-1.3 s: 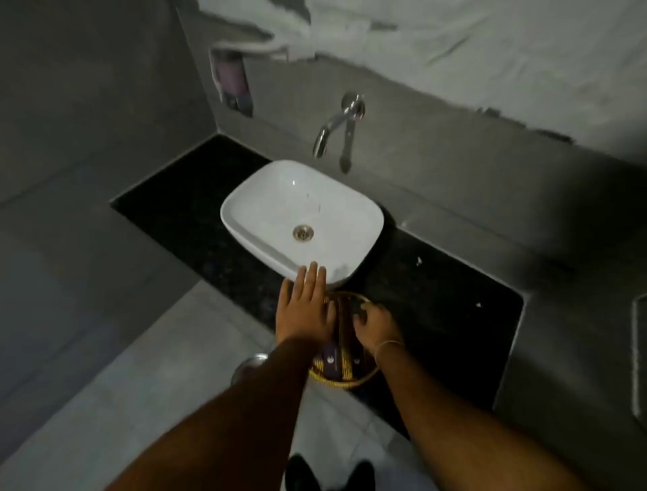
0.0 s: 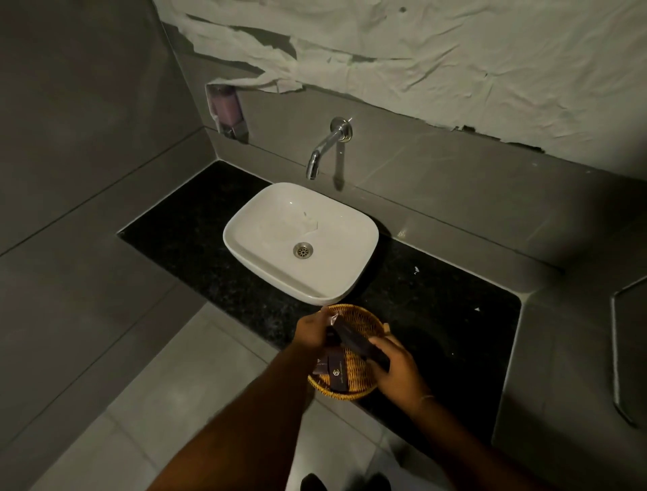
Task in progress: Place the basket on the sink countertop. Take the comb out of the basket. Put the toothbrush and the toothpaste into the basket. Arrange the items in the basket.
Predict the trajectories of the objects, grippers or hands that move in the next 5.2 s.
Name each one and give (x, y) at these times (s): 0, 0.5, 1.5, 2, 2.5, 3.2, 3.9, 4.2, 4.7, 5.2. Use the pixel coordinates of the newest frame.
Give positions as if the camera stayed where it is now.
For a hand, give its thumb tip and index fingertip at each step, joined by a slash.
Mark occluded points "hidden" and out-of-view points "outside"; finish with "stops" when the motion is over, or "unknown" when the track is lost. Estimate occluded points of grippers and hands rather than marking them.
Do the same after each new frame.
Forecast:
long dark dental kit box: (359, 342) (350, 314) (325, 340) (327, 341) (268, 402) (274, 400) stops
white toothbrush: hidden hidden hidden hidden (364, 366) (339, 401) (362, 372) (357, 368) (347, 351) (352, 344)
small white and blue toothpaste tube: hidden hidden hidden hidden (384, 345) (379, 353) (373, 361) (369, 356) (362, 370) (367, 355)
left hand: (328, 309)/(338, 323) (356, 324)/(361, 327) (364, 356)/(346, 333) (350, 356)/(340, 338) (286, 392)/(269, 388) (247, 395)/(237, 385) (355, 383)/(362, 390) (356, 374)/(362, 388) (330, 362)/(339, 372) (349, 354)/(351, 365)
right hand: (370, 366)/(367, 343) (379, 312)/(365, 323) (365, 345)/(361, 348) (391, 326)/(378, 332) (407, 317)/(386, 333) (358, 334)/(348, 358) (378, 327)/(370, 330) (375, 337)/(370, 341) (366, 360)/(368, 349) (373, 351)/(379, 358)

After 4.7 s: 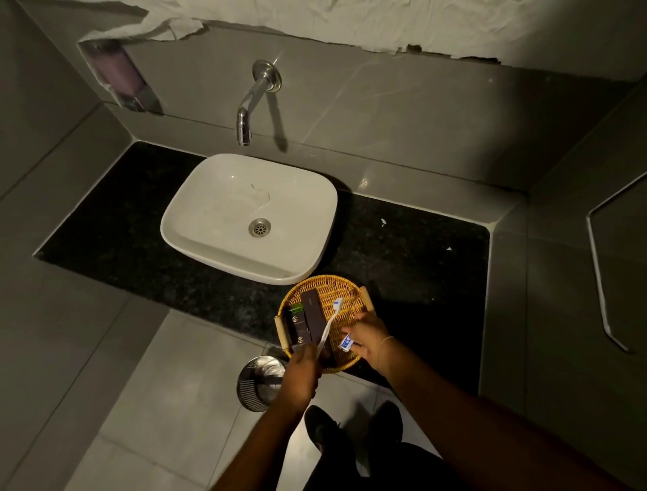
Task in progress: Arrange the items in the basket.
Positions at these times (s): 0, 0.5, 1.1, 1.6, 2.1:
white toothbrush: (328, 328) (332, 316) (341, 317) stops
small white and blue toothpaste tube: (347, 342) (349, 325) (351, 322) stops
left hand: (312, 344)/(323, 352) (330, 327)/(335, 337) (344, 326)/(346, 342) (343, 328)/(340, 342) (340, 314)/(334, 325)
right hand: (349, 330)/(349, 317) (355, 318)/(362, 323) (358, 325)/(361, 327) (360, 325)/(362, 327) (365, 322)/(370, 324)

